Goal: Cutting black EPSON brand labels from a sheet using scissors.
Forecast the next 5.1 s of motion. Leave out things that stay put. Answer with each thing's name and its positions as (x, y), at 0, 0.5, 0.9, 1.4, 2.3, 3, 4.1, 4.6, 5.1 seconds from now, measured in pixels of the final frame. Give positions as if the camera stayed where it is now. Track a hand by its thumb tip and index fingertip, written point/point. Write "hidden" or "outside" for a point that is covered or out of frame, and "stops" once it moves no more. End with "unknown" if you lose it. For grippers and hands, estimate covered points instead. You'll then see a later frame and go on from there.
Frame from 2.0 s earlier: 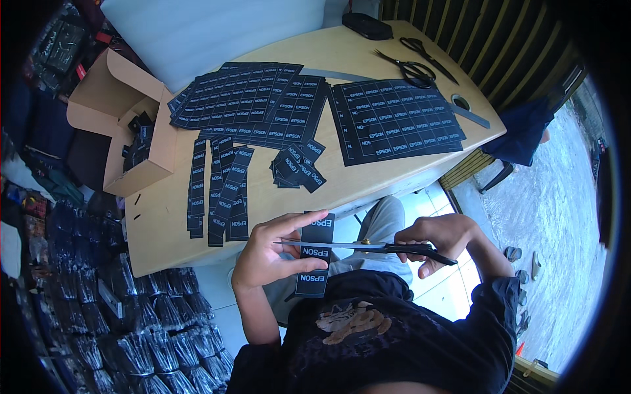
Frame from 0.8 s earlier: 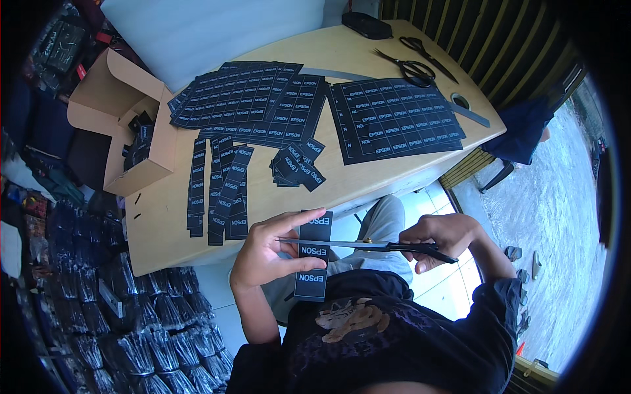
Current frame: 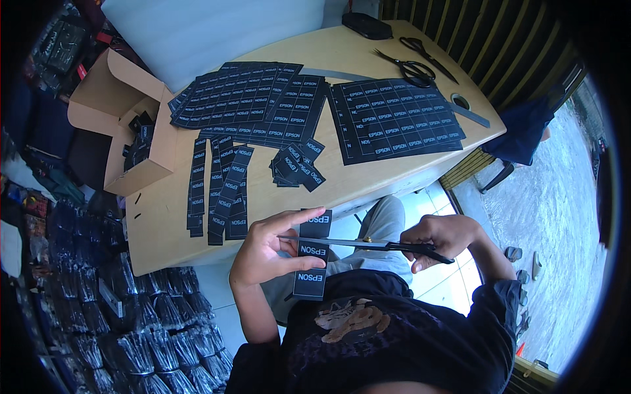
large black-handled scissors with brass pivot: (369, 244) (379, 237) (391, 225) (394, 220) (347, 158) (378, 191) (367, 246) stops
short black EPSON label strip: (313, 254) (309, 251) (301, 213) (284, 194) (330, 221) (300, 211) (316, 237) stops
left hand: (321, 263)/(320, 209) (317, 259)/(315, 206) (307, 207)/(303, 174) (288, 187)/(272, 145) (339, 236)/(310, 195) (313, 228)/(297, 191) (320, 264)/(326, 219) stops
right hand: (414, 274)/(421, 258) (419, 271)/(429, 249) (427, 264)/(437, 245) (424, 260)/(433, 243) (341, 226)/(351, 209) (398, 253)/(390, 231) (415, 283)/(402, 262) stops

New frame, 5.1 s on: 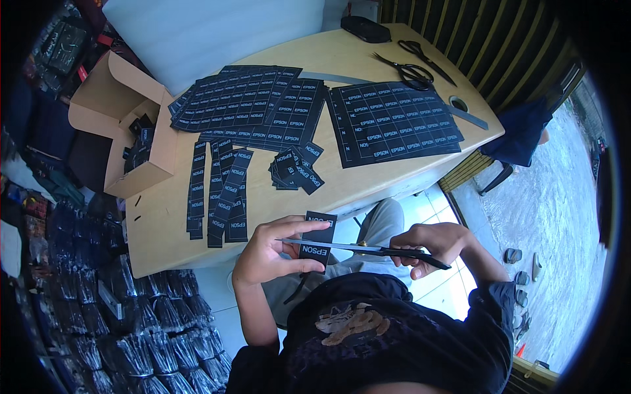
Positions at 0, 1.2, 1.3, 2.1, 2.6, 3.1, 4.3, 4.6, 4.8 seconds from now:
large black-handled scissors with brass pivot: (366, 248) (367, 249) (367, 249) (384, 242) (412, 230) (384, 226) (325, 191) (323, 182) (323, 182)
short black EPSON label strip: (317, 240) (318, 242) (318, 242) (306, 234) (286, 170) hidden hidden hidden hidden
long black EPSON label strip: (233, 185) (233, 185) (233, 185) (233, 185) (233, 185) (230, 172) (285, 238) (296, 242) (293, 236)
left hand: (321, 268)/(327, 223) (322, 271)/(326, 223) (322, 270)/(326, 222) (311, 254)/(313, 214) (289, 171)/(287, 147) (246, 180)/(226, 168) (297, 255)/(291, 238) (303, 264)/(295, 244) (301, 252)/(293, 230)
right hand: (411, 283)/(402, 265) (412, 281)/(410, 266) (411, 281)/(411, 266) (418, 277)/(425, 259) (434, 270)/(438, 259) (396, 273)/(401, 261) (313, 254)/(317, 237) (310, 243)/(316, 228) (311, 245)/(317, 229)

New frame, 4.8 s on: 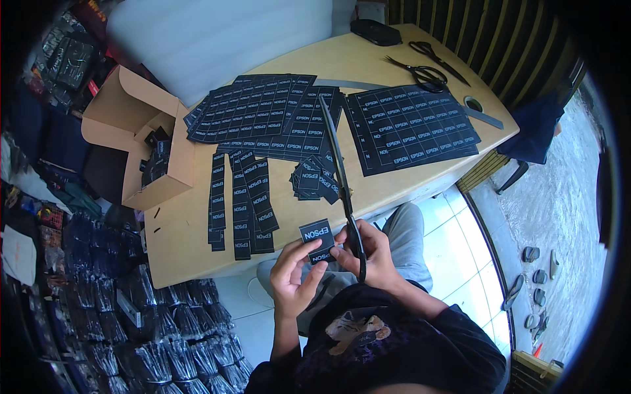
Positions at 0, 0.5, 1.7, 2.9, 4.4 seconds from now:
large black-handled scissors with brass pivot: (345, 192) (382, 213) (379, 265) (379, 265) (417, 243)
long black EPSON label strip: (320, 252) (307, 249) (321, 272) (326, 275) (329, 226)
left hand: (325, 262)/(316, 240) (318, 255)/(300, 226) (329, 280)/(330, 237) (332, 282)/(335, 239) (320, 196)/(314, 172)
right hand: (334, 255)/(341, 239) (405, 277)/(385, 248) (429, 301)/(416, 278) (427, 299)/(421, 281) (439, 285)/(442, 269)

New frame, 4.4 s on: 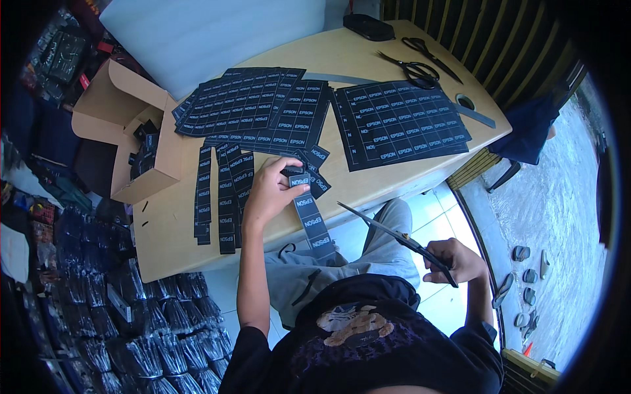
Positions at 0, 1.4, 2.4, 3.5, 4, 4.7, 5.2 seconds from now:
large black-handled scissors with brass pivot: (403, 239) (351, 182) (406, 198) (377, 216) (367, 223) (359, 233) (303, 237)
long black EPSON label strip: (312, 221) (325, 233) hidden hidden hidden (270, 302) (285, 285)
left hand: (306, 190)/(301, 165) (329, 233)/(313, 185) (292, 272)/(263, 269) (277, 296)/(269, 290) (267, 298)/(268, 294) (263, 299)/(263, 297) (284, 287)/(279, 273)
right hand: (425, 283)/(428, 267) (336, 250)/(350, 227) (394, 246)/(403, 239) (376, 264)/(382, 255) (369, 269)/(375, 259) (362, 278)/(366, 267) (318, 292)/(328, 270)

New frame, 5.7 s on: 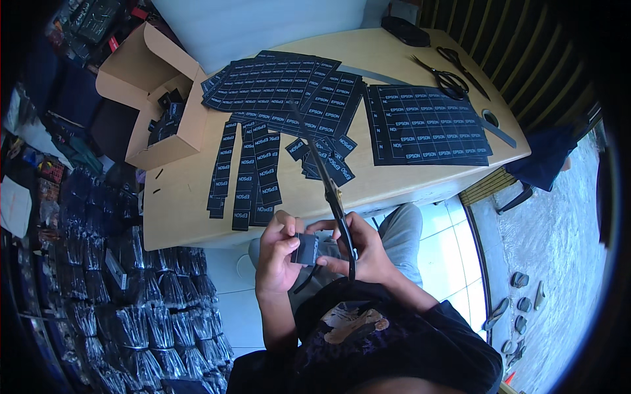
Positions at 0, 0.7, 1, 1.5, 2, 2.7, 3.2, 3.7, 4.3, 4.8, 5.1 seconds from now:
large black-handled scissors with brass pivot: (331, 195) (364, 174) (373, 175) (418, 195) (409, 218) (403, 248) stops
long black EPSON label strip: (307, 249) (328, 221) (325, 221) (338, 241) (339, 233) (339, 254) (341, 259) stops
left hand: (296, 238)/(287, 230) (326, 245)/(313, 217) (329, 233)/(320, 215) (342, 226)/(335, 194) (347, 225)/(335, 183) (346, 257)/(356, 212) (350, 258)/(361, 214) stops
right hand: (322, 265)/(340, 238) (332, 236)/(347, 219) (346, 243)/(359, 225) (412, 270)/(417, 237) (427, 281)/(429, 248) (444, 290)/(436, 269) (440, 292)/(434, 272) (439, 290)/(434, 272) (439, 287)/(436, 274) (438, 283)/(439, 276) (439, 282)/(441, 277)

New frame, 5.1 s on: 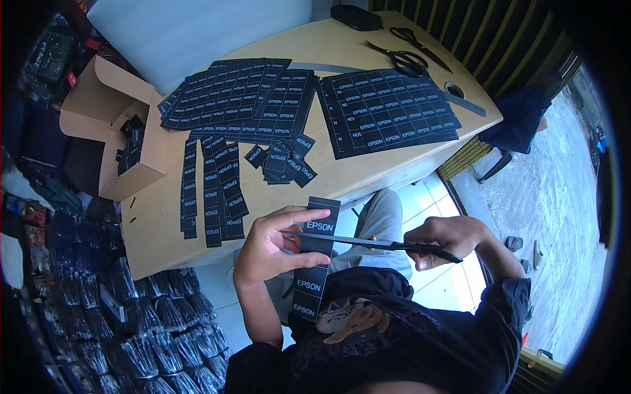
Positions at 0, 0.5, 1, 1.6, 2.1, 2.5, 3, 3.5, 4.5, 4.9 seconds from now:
large black-handled scissors with brass pivot: (374, 242) (371, 239) (391, 220) (365, 199) (336, 161) (339, 194) (369, 242) (367, 244) stops
long black EPSON label strip: (314, 260) (310, 259) (288, 193) (287, 206) (317, 215) (297, 226) (297, 245) (305, 254) (310, 257) (310, 257)
left hand: (324, 260)/(325, 213) (320, 257)/(322, 207) (294, 177)/(291, 148) (299, 205)/(274, 152) (321, 239)/(289, 189) (300, 226)/(282, 200) (303, 246)/(290, 205) (312, 260)/(308, 216) (316, 263)/(314, 220) (318, 262)/(315, 218)
right hand: (418, 269)/(423, 262) (414, 268)/(422, 258) (423, 256)/(428, 248) (378, 256)/(386, 243) (324, 234)/(341, 217) (357, 273)/(361, 235) (414, 288)/(404, 257) (416, 284)/(407, 259) (410, 285)/(406, 259) (409, 281)/(411, 262)

